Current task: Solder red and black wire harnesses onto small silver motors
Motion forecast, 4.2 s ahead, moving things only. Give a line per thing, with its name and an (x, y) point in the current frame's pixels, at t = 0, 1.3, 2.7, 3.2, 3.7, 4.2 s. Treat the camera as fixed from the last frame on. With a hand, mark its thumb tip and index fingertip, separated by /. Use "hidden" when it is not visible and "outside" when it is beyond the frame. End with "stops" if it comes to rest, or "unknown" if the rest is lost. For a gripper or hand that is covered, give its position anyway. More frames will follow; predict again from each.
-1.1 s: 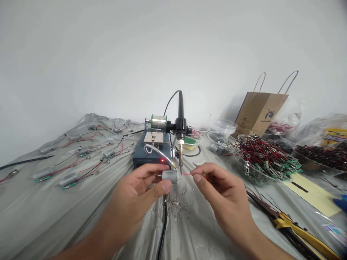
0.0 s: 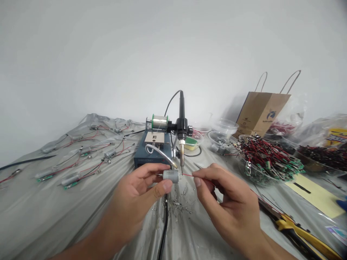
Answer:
small silver motor: (171, 176) (171, 177) (171, 178) (172, 182) (178, 214) hidden
red wire with metal terminal: (191, 176) (191, 176) (191, 179) (193, 181) (206, 214) hidden
left hand: (173, 177)/(170, 167) (173, 178)/(169, 168) (172, 180)/(169, 168) (172, 182)/(169, 171) (177, 211)/(176, 202) unknown
right hand: (198, 178)/(191, 180) (198, 179)/(191, 182) (198, 181)/(192, 183) (200, 182)/(196, 190) (223, 212)/(217, 210) (269, 159)/(268, 154)

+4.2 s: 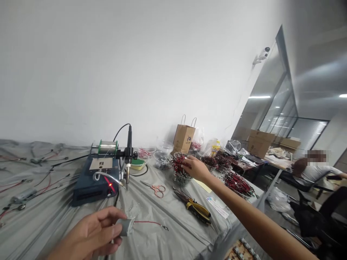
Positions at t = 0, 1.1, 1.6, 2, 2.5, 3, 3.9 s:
small silver motor: hidden (121, 237) (123, 225) (123, 224) (120, 229) (122, 224) (121, 224)
red wire with metal terminal: hidden (148, 238) (142, 212) (141, 215) (141, 218) (143, 213) (143, 213)
red and black wire harness with green board: hidden (161, 218) (160, 206) (159, 211) (165, 217) (156, 218) (158, 206)
right hand: (182, 166)/(183, 163) (163, 208)/(162, 198) (166, 214)/(157, 216) (163, 211)/(157, 213) (163, 209)/(163, 212) (167, 206)/(158, 208) (161, 203)/(158, 205)

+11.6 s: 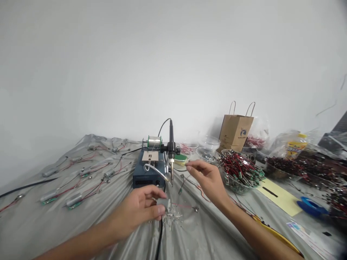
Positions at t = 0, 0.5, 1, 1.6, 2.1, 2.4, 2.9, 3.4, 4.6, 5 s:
small silver motor: (163, 205) (166, 195) (164, 190) stops
red wire with metal terminal: (184, 205) (181, 196) (178, 195) (178, 193) stops
red and black wire harness with green board: (183, 183) (180, 197) (181, 201) stops
left hand: (169, 208)/(168, 200) (168, 191)/(166, 187) (165, 186)/(164, 183) stops
right hand: (189, 166)/(186, 167) (183, 186)/(179, 191) (182, 188)/(178, 190) stops

